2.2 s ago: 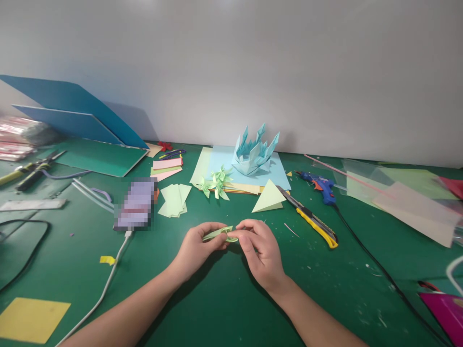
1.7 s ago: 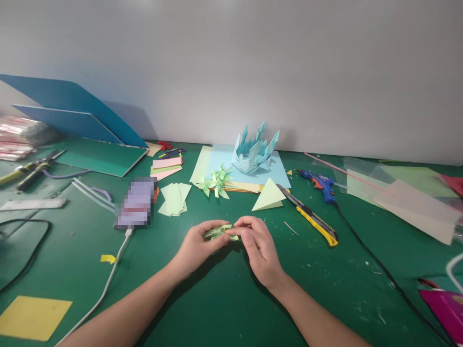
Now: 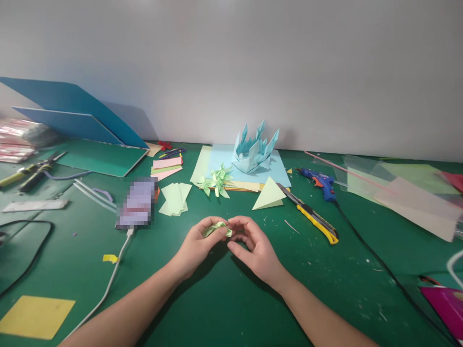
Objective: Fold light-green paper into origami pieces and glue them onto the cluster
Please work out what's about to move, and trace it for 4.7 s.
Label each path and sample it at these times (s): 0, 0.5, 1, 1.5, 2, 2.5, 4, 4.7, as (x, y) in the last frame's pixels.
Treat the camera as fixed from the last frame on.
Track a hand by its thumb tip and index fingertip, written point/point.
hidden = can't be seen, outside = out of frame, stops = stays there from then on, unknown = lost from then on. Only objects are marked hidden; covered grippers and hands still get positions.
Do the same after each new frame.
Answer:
light-green origami flower piece: (220, 228) (220, 233) (221, 234) (221, 234) (223, 232) (224, 233) (229, 234) (228, 234)
left hand: (229, 227)/(228, 225) (229, 232)/(228, 232) (229, 233)/(228, 233) (229, 233)/(227, 231) (232, 232)/(229, 227) (232, 233)/(232, 231) (238, 237)/(239, 231) (237, 237)/(231, 231)
right hand: (230, 242)/(230, 225) (227, 241)/(229, 231) (228, 241)/(229, 232) (228, 241)/(230, 232) (231, 236)/(229, 234) (232, 235)/(229, 236) (235, 231)/(238, 237) (234, 232)/(240, 243)

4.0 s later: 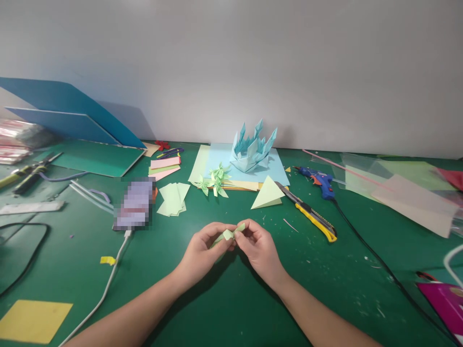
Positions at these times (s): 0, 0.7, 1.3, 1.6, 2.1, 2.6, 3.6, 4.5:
left hand: (236, 237)/(238, 231) (236, 237)/(229, 231) (233, 232)/(226, 230) (231, 237)/(224, 231) (234, 234)/(229, 234) (231, 239)/(225, 233) (229, 229)/(217, 219) (226, 237)/(220, 224)
right hand: (233, 231)/(237, 237) (233, 232)/(238, 243) (231, 233)/(236, 240) (227, 237)/(231, 241) (232, 235)/(233, 247) (230, 240)/(225, 232) (230, 234)/(233, 232) (227, 234)/(232, 241)

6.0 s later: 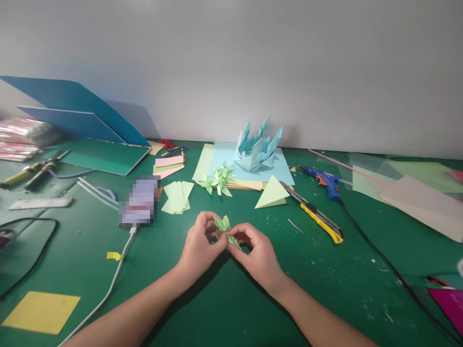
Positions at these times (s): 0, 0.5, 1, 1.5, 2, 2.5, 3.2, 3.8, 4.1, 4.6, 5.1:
left hand: (225, 235)/(219, 223) (228, 235)/(219, 224) (232, 228)/(219, 218) (232, 229)/(218, 220) (232, 227)/(219, 217) (234, 227)/(221, 218) (239, 236)/(227, 226) (236, 237)/(231, 225) (239, 244)/(235, 228) stops
right hand: (229, 241)/(229, 238) (229, 241)/(230, 239) (241, 229)/(235, 240) (231, 235)/(238, 233) (233, 233)/(239, 229) (234, 232)/(237, 229) (235, 233)/(234, 231) (236, 231)/(235, 233) (237, 231)/(236, 239) (236, 233)/(229, 226) (235, 233)/(234, 234)

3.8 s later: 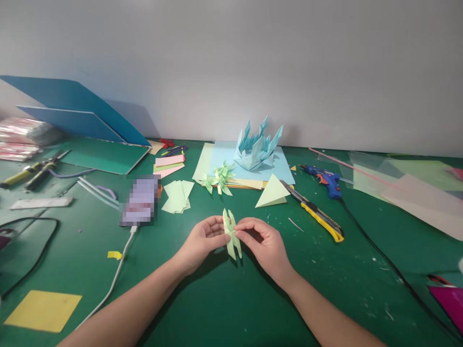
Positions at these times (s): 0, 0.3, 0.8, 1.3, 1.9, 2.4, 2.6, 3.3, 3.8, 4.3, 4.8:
left hand: (236, 236)/(232, 224) (239, 242)/(235, 227) (241, 244)/(236, 231) (240, 245)/(235, 228) (236, 233)/(228, 220) (235, 229)/(228, 225) (231, 230)/(230, 225) (227, 233)/(230, 239) (223, 232)/(227, 231) (230, 238)/(227, 234) (223, 237)/(228, 235)

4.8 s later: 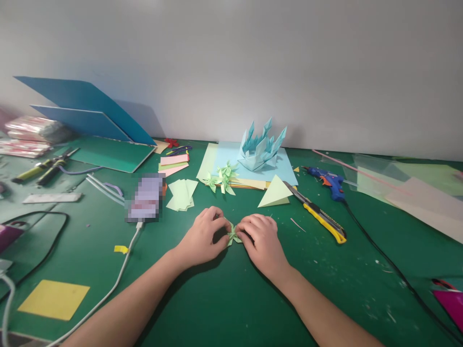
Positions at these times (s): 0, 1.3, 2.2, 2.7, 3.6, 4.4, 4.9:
light-green origami flower piece: (234, 236) (234, 238) (235, 238) (233, 238) (221, 180) hidden hidden
light-green folded paper sheet: (275, 193) (275, 193) (275, 193) (275, 193) (273, 192) (223, 216) (226, 225)
left hand: (225, 235)/(231, 233) (224, 231)/(230, 238) (226, 233)/(230, 236) (224, 238)/(226, 241) (219, 179)/(222, 182) (225, 205)/(226, 199) (229, 215)/(232, 216)
right hand: (239, 229)/(237, 235) (241, 231)/(238, 239) (241, 231)/(238, 238) (238, 234)/(234, 241) (272, 202)/(267, 194) (240, 238)/(230, 240) (249, 237)/(227, 237)

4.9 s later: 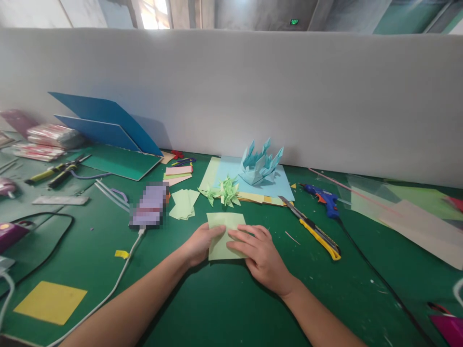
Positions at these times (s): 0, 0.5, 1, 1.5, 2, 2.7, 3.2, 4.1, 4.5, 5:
light-green folded paper sheet: (226, 235) (226, 241) (227, 230) (235, 242) (242, 249) (243, 240) (243, 240) (243, 241) (242, 243) (243, 247)
left hand: (229, 226)/(232, 227) (228, 232)/(233, 229) (226, 226)/(233, 226) (228, 225)/(239, 233) (236, 250)/(238, 243) (239, 243)/(233, 246) (241, 247)/(234, 242) (237, 244)/(240, 240) (237, 245)/(240, 237) (237, 250)/(242, 237)
right hand: (248, 249)/(226, 247) (250, 253)/(223, 249) (243, 240)/(237, 243) (245, 236)/(252, 242) (250, 232)/(256, 223) (240, 241)/(235, 240) (240, 240)/(235, 237) (243, 236)/(240, 240) (242, 238)/(241, 242) (246, 233)/(251, 246)

